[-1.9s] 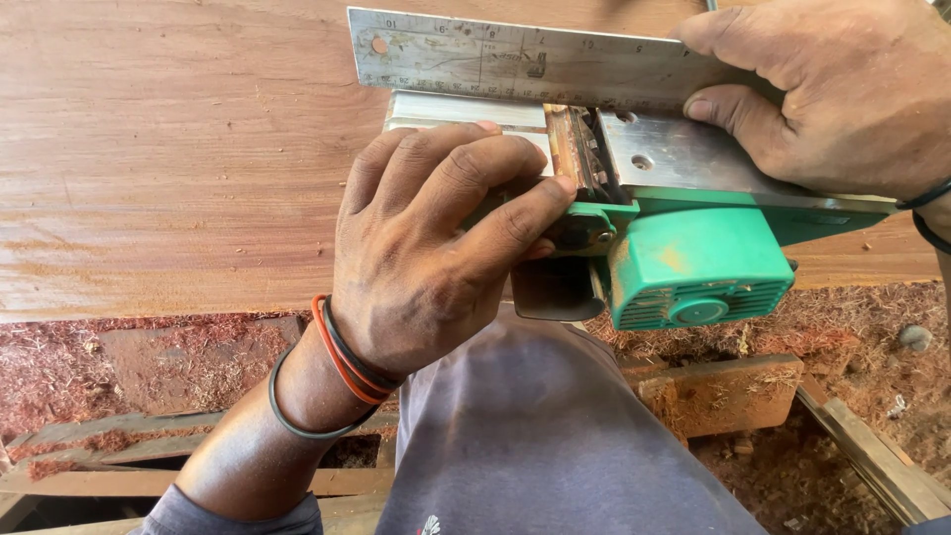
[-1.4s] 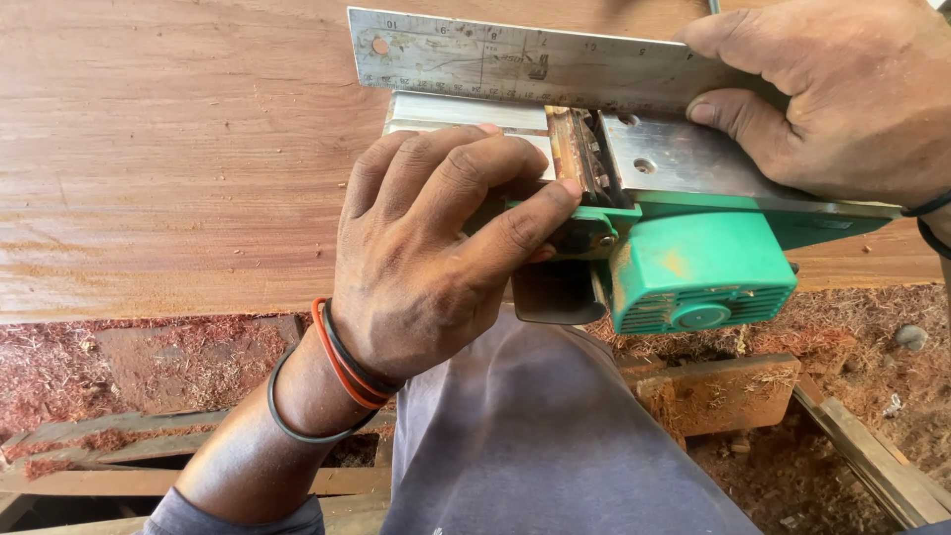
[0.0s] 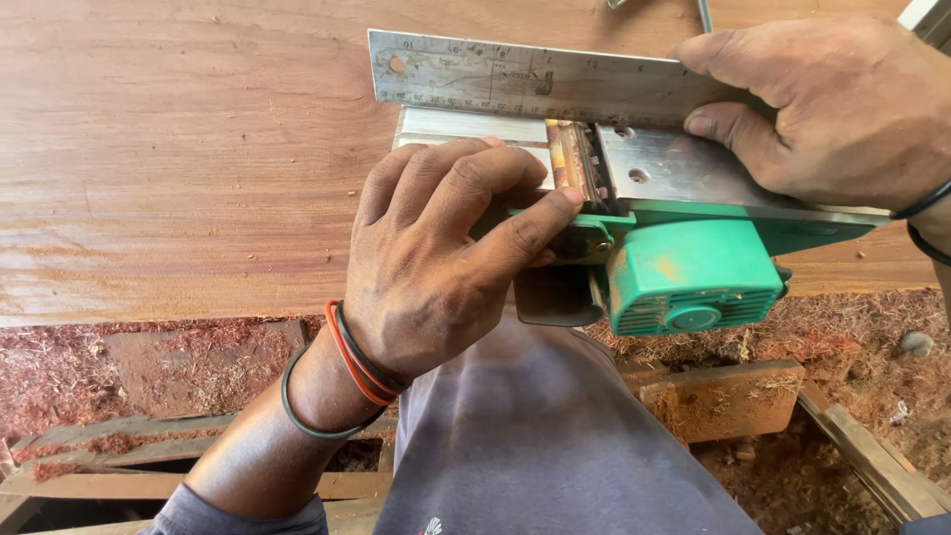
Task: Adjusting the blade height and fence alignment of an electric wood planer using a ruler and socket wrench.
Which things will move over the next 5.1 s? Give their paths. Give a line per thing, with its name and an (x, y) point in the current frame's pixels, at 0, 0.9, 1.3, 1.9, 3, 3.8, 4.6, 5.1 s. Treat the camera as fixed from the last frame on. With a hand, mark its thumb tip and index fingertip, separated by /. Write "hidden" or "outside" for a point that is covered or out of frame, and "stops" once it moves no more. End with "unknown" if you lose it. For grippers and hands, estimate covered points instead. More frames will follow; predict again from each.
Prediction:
right hand: (696, 124)/(685, 57) (687, 121)/(684, 56) (702, 112)/(701, 42) (696, 113)/(703, 50) (696, 115)/(702, 48) (694, 116)/(689, 47) (694, 123)/(685, 60) (721, 137)/(721, 63)

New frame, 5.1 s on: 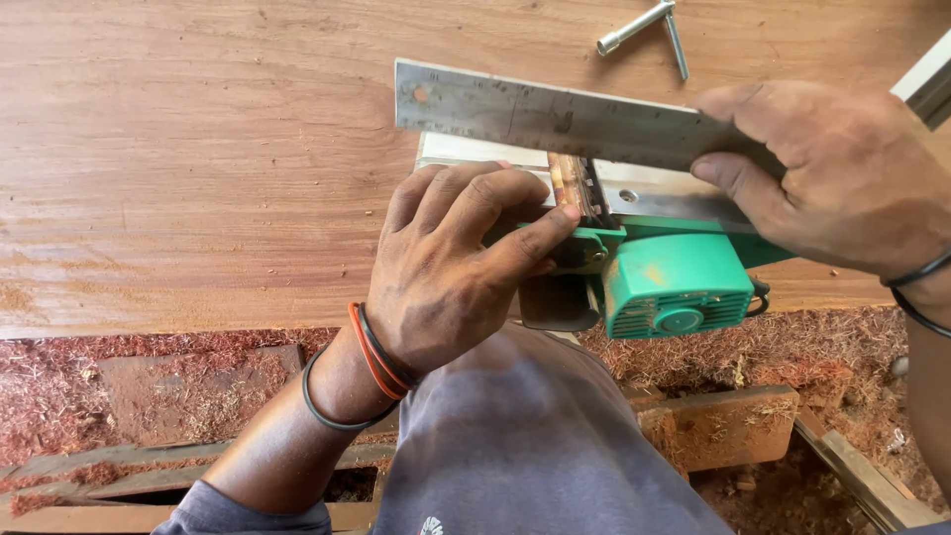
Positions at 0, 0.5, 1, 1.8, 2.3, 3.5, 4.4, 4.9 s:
steel ruler: (594, 126) (597, 151) stops
right hand: (699, 167)/(697, 107) (704, 191)/(707, 127) (698, 190)/(700, 127) (698, 188)/(698, 124) (698, 192)/(701, 127) (700, 190)/(698, 132) (700, 191)/(701, 126) (698, 191)/(703, 126)

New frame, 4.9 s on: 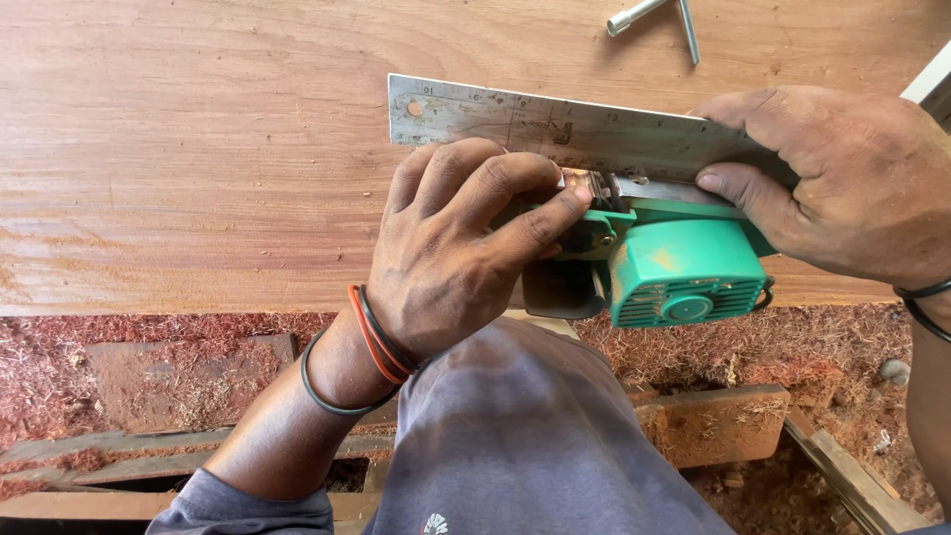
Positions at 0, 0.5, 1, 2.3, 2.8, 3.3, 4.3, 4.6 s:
left hand: (545, 239)/(586, 186) (543, 231)/(580, 191) (555, 258)/(582, 189) (547, 238)/(589, 192) (545, 238)/(588, 194) (546, 239)/(589, 188) (553, 245)/(581, 194) (553, 243)/(586, 190)
right hand: (705, 179)/(713, 112) (704, 178)/(712, 110) (703, 177)/(710, 111) (706, 187)/(670, 94) (706, 190)/(664, 101) (721, 186)/(665, 108) (716, 175)/(674, 108) (709, 173)/(668, 99)

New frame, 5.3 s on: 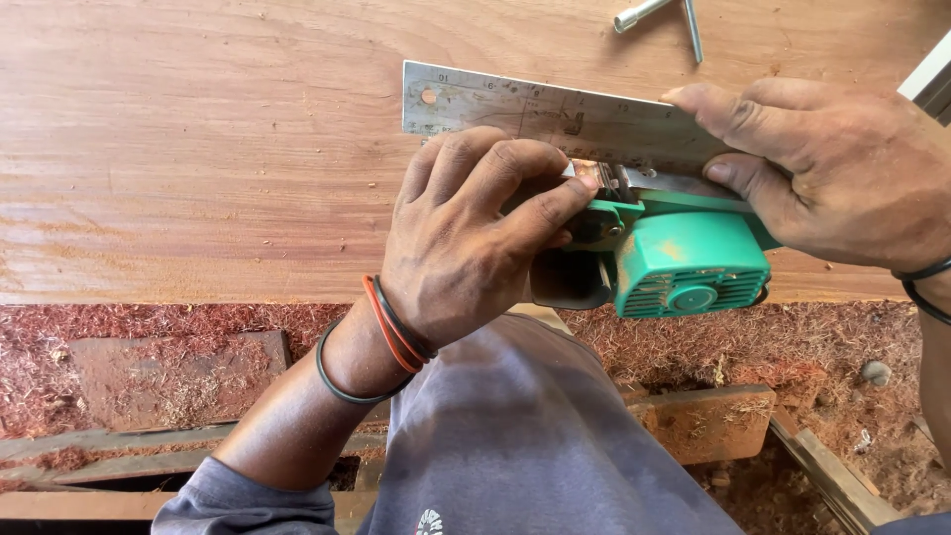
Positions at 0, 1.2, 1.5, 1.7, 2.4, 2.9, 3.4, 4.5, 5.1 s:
steel ruler: (606, 128) (603, 129) (603, 128) (603, 127) (598, 139) (590, 147) stops
left hand: (573, 255)/(594, 178) (563, 238)/(595, 179) (561, 230)/(593, 177) (575, 257)/(594, 178) (529, 231)/(596, 182) (547, 225)/(598, 179) (537, 220)/(591, 176) (543, 214)/(592, 168) (547, 214)/(590, 168)
right hand: (714, 168)/(682, 98) (713, 168)/(675, 101) (714, 168)/(678, 98) (712, 166)/(679, 98) (715, 183)/(669, 101) (697, 191)/(661, 108) (703, 194)/(664, 106) (698, 189)/(660, 109) (697, 175)/(659, 107)

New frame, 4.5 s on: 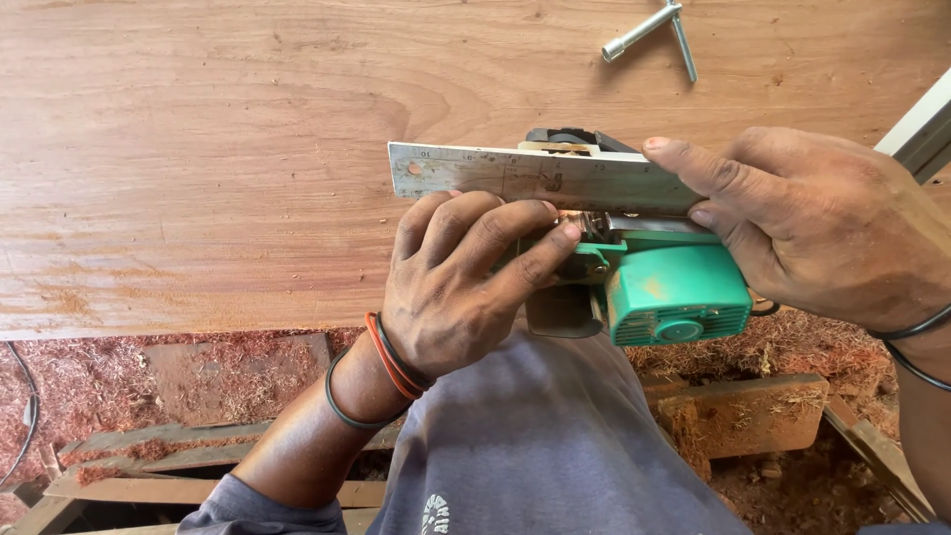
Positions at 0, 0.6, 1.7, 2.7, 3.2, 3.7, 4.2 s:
steel ruler: (582, 181) (582, 181) (585, 176) (589, 131) (586, 128) stops
right hand: (699, 220)/(651, 148) (696, 209)/(648, 149) (710, 204)/(659, 149) (679, 161)/(651, 99) (675, 157)/(650, 100) stops

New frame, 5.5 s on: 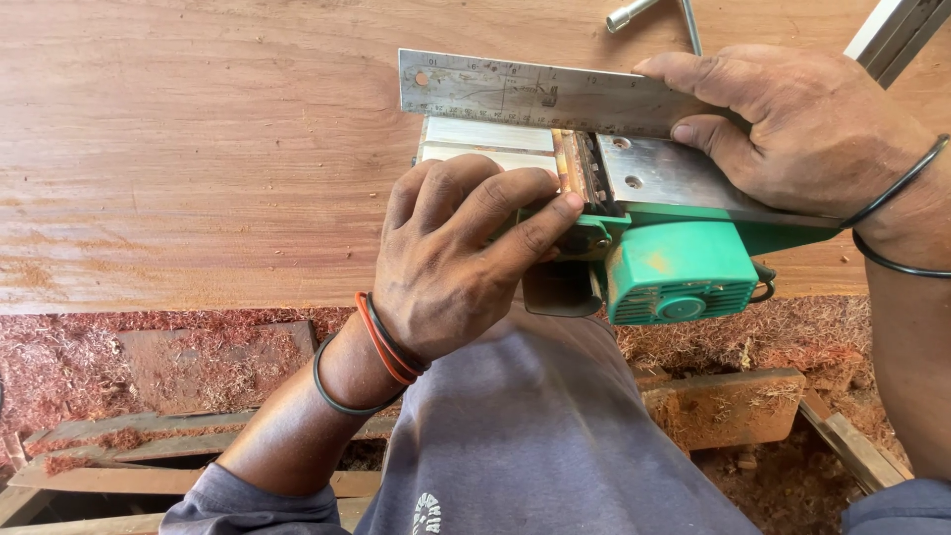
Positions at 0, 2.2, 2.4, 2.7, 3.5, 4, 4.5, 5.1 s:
steel ruler: (587, 100) (584, 98) (583, 98) (589, 95) (813, 131) (756, 221) stops
green electric wood planer: (629, 215) (628, 218) (628, 220) (633, 219) (639, 231) (642, 201) stops
left hand: (534, 241)/(578, 196) (546, 243)/(574, 198) (550, 242)/(576, 194) (552, 243)/(579, 196) (540, 255)/(567, 216) (544, 261)/(572, 210) stops
right hand: (683, 130)/(654, 72) (674, 131)/(648, 76) (674, 127)/(658, 91) (684, 127)/(670, 98) (915, 171)/(907, 104) (897, 242)/(871, 191) (897, 241)/(864, 194) (890, 230)/(865, 182)

